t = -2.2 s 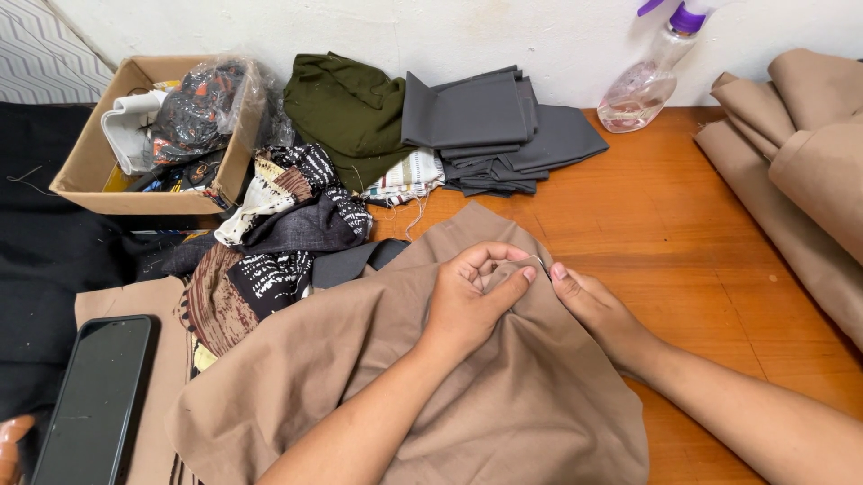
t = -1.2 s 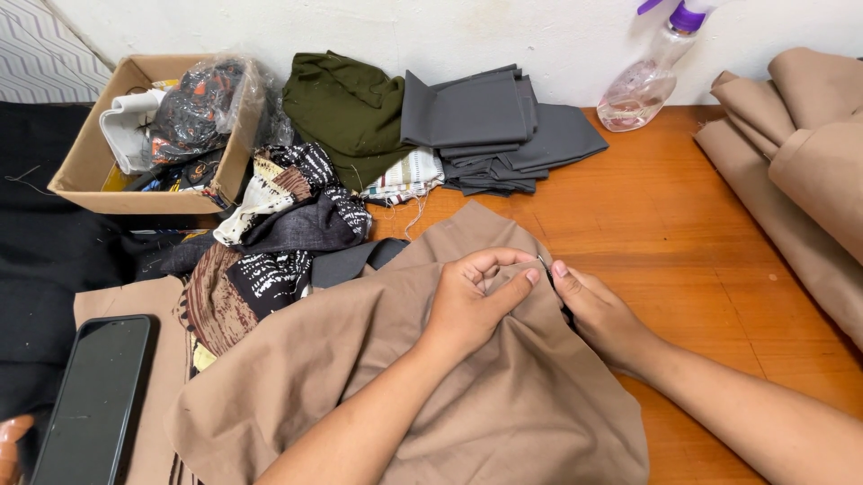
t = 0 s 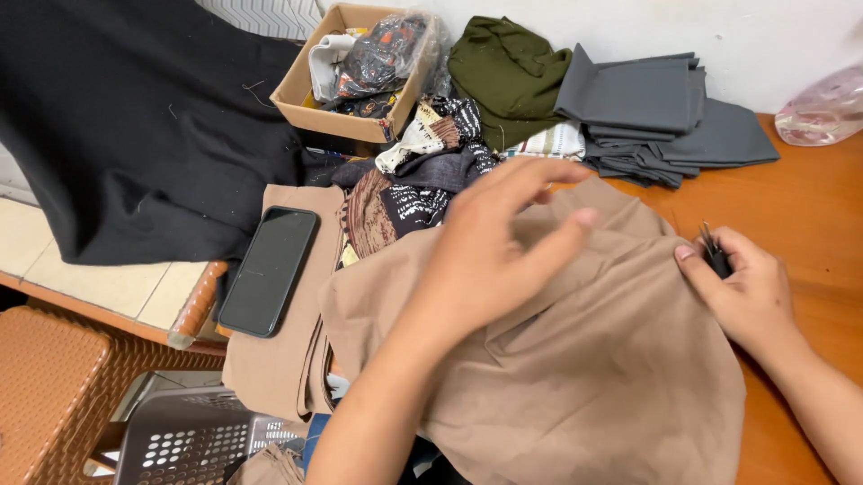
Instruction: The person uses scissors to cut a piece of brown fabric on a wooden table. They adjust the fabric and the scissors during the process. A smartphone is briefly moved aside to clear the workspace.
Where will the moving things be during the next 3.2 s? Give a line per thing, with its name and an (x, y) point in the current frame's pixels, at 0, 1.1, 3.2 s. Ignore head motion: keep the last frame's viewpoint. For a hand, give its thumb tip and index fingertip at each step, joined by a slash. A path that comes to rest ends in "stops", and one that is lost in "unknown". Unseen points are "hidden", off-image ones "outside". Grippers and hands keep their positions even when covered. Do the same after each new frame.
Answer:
brown fabric piece: (560, 337) (549, 340) (533, 333)
small black scissors (thread snips): (716, 255) (697, 263) (699, 259)
black smartphone: (270, 271) (280, 250) (306, 464)
left hand: (585, 217)/(589, 181) (309, 265)/(235, 243) (299, 465)/(297, 461)
right hand: (684, 252)/(699, 269) (664, 260)/(685, 277) (668, 255)/(692, 269)

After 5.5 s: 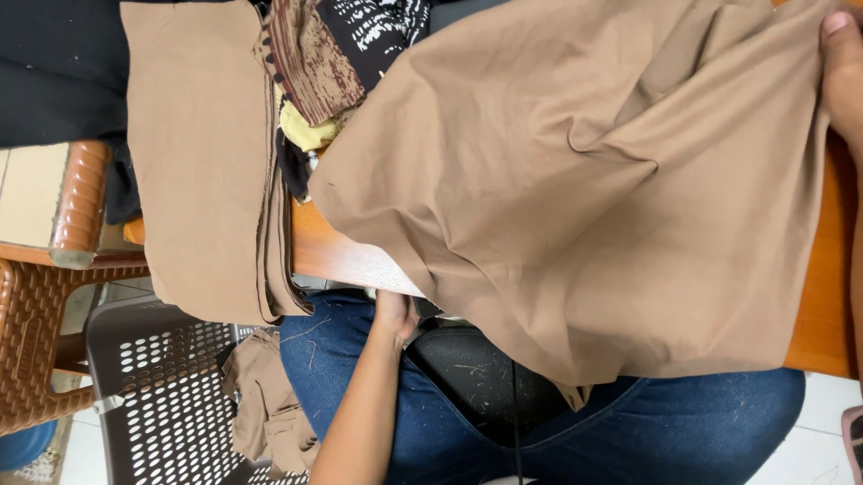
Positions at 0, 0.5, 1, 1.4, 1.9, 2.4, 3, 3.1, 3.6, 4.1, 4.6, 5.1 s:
right hand: (840, 15)/(830, 5) (831, 18)/(809, 25) (836, 14)/(819, 3) (841, 17)/(846, 18) (843, 13)/(843, 22) (840, 14)/(848, 23) (838, 17)/(842, 29) (836, 15)/(839, 31) (835, 17)/(828, 34) (834, 15)/(810, 14) (835, 17)/(811, 27) (838, 21)/(836, 36)

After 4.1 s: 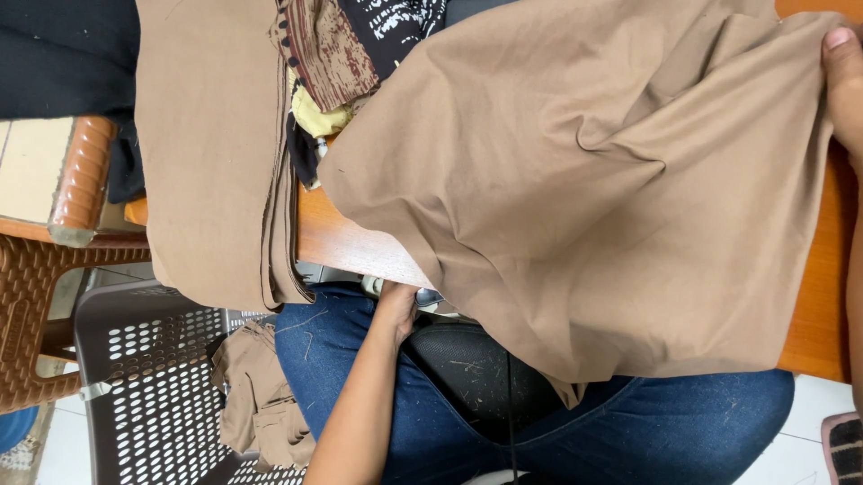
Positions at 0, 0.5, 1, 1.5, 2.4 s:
right hand: (839, 30)/(815, 28) (839, 32)/(815, 40) (841, 36)/(838, 51) stops

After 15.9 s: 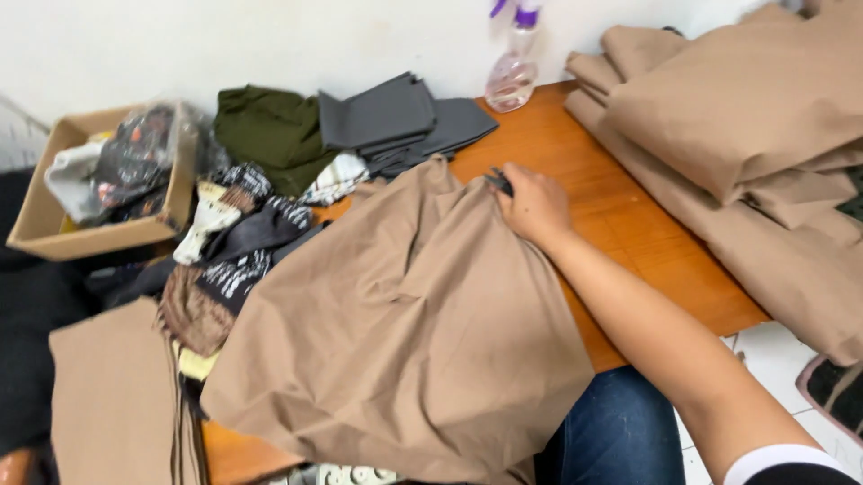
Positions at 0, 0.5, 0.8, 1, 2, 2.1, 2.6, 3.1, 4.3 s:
brown fabric piece: (402, 330) (390, 334) (375, 349) (372, 351) (363, 396) (360, 391) (345, 389) (335, 377) (351, 358)
small black scissors (thread snips): (502, 183) (476, 192) (472, 198) (507, 261) (560, 460) (561, 472) (529, 409) (526, 450) (524, 439)
right hand: (496, 195)/(504, 186) (473, 202)/(480, 193) (455, 209)/(464, 206) (480, 271)/(501, 282) (534, 466)/(543, 474) (536, 482)/outside (513, 415)/(498, 414) (495, 461)/(511, 473) (500, 451)/(512, 464)

